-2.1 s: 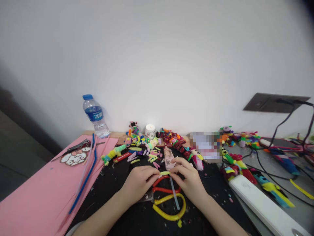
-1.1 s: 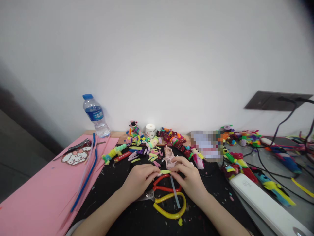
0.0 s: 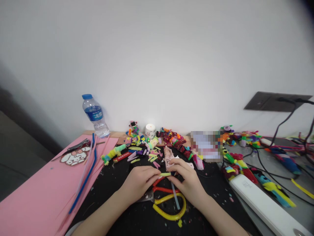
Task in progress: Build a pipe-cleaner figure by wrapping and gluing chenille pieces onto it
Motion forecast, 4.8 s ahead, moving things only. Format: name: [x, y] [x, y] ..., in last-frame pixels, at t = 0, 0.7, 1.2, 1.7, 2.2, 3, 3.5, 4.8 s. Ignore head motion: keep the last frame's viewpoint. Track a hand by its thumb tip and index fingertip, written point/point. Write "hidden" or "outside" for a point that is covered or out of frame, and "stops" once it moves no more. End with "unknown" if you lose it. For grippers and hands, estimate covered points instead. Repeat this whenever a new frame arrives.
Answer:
short yellow-green pipe cleaner piece: [165, 174] [164, 176] [164, 174] [164, 173] [157, 170] [156, 174] [157, 174] [155, 176]
left hand: [160, 175]/[162, 176] [160, 177]/[163, 178] [159, 175]/[163, 175] [157, 173]/[161, 174] [151, 169]/[153, 171] [151, 172]/[157, 172] [152, 171]/[156, 170] [145, 175]/[159, 171]
right hand: [171, 175]/[167, 173] [170, 176]/[166, 177] [172, 174]/[168, 174] [173, 173]/[169, 174] [174, 168]/[171, 167] [169, 181]/[162, 177] [169, 182]/[162, 177] [169, 186]/[158, 180]

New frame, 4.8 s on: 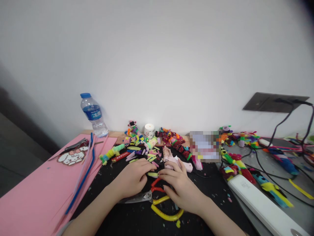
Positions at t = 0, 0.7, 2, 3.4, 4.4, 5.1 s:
short blue pipe cleaner pieces: hidden hidden hidden [159, 176] [163, 179] [157, 160]
left hand: [143, 175]/[158, 171] [145, 176]/[159, 169] [138, 152]/[144, 149] [156, 167]/[154, 167] [163, 186]/[163, 179] [151, 163]/[156, 167]
right hand: [167, 186]/[157, 180] [169, 179]/[161, 172] [166, 188]/[158, 178] [166, 181]/[161, 180] [172, 174]/[169, 179] [181, 169]/[175, 158]

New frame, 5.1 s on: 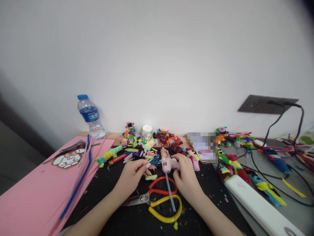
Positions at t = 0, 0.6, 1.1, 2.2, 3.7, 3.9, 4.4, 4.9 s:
short blue pipe cleaner pieces: [155, 161] [150, 158] stops
pink hot glue gun: [166, 161] [172, 159] [171, 166] [170, 169] [172, 165] stops
left hand: [149, 164]/[154, 168] [144, 160]/[148, 165] [143, 159]/[144, 166] [145, 163]/[147, 171] [144, 161]/[146, 168] stops
right hand: [179, 170]/[172, 159] [179, 166]/[177, 154] [171, 170]/[170, 167] [168, 172]/[170, 174] [172, 170]/[172, 171] stops

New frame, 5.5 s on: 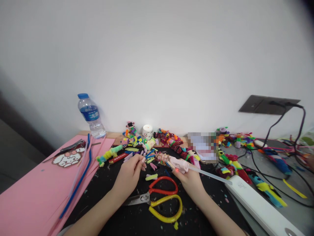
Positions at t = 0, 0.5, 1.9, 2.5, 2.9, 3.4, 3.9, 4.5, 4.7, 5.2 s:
short blue pipe cleaner pieces: [150, 156] [150, 156] [162, 173] [162, 173] [161, 173] [161, 173] [160, 176] stops
pink hot glue gun: [174, 162] [175, 161] [169, 156] stops
left hand: [144, 160]/[145, 166] [143, 160]/[145, 166] [156, 173]/[155, 184] [156, 173]/[155, 185] [156, 173]/[154, 185] [155, 175]/[159, 173] [153, 176]/[159, 178] stops
right hand: [174, 168]/[173, 168] [175, 166]/[173, 165] [168, 174]/[163, 166] [168, 173]/[164, 170] [168, 173]/[164, 171] [168, 174]/[164, 171] [167, 177]/[163, 175] stops

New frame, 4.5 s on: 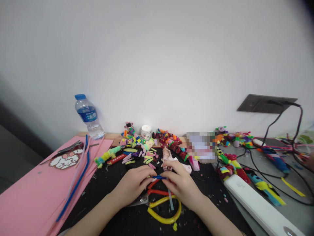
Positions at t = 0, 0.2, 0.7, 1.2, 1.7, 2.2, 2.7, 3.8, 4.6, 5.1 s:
left hand: [152, 177]/[158, 179] [152, 178]/[158, 180] [153, 179]/[158, 180] [153, 179]/[160, 179] [154, 181]/[161, 181] [154, 182]/[159, 180] [156, 186]/[158, 180] [155, 182]/[159, 180] [156, 183]/[161, 180] [155, 180]/[161, 177]

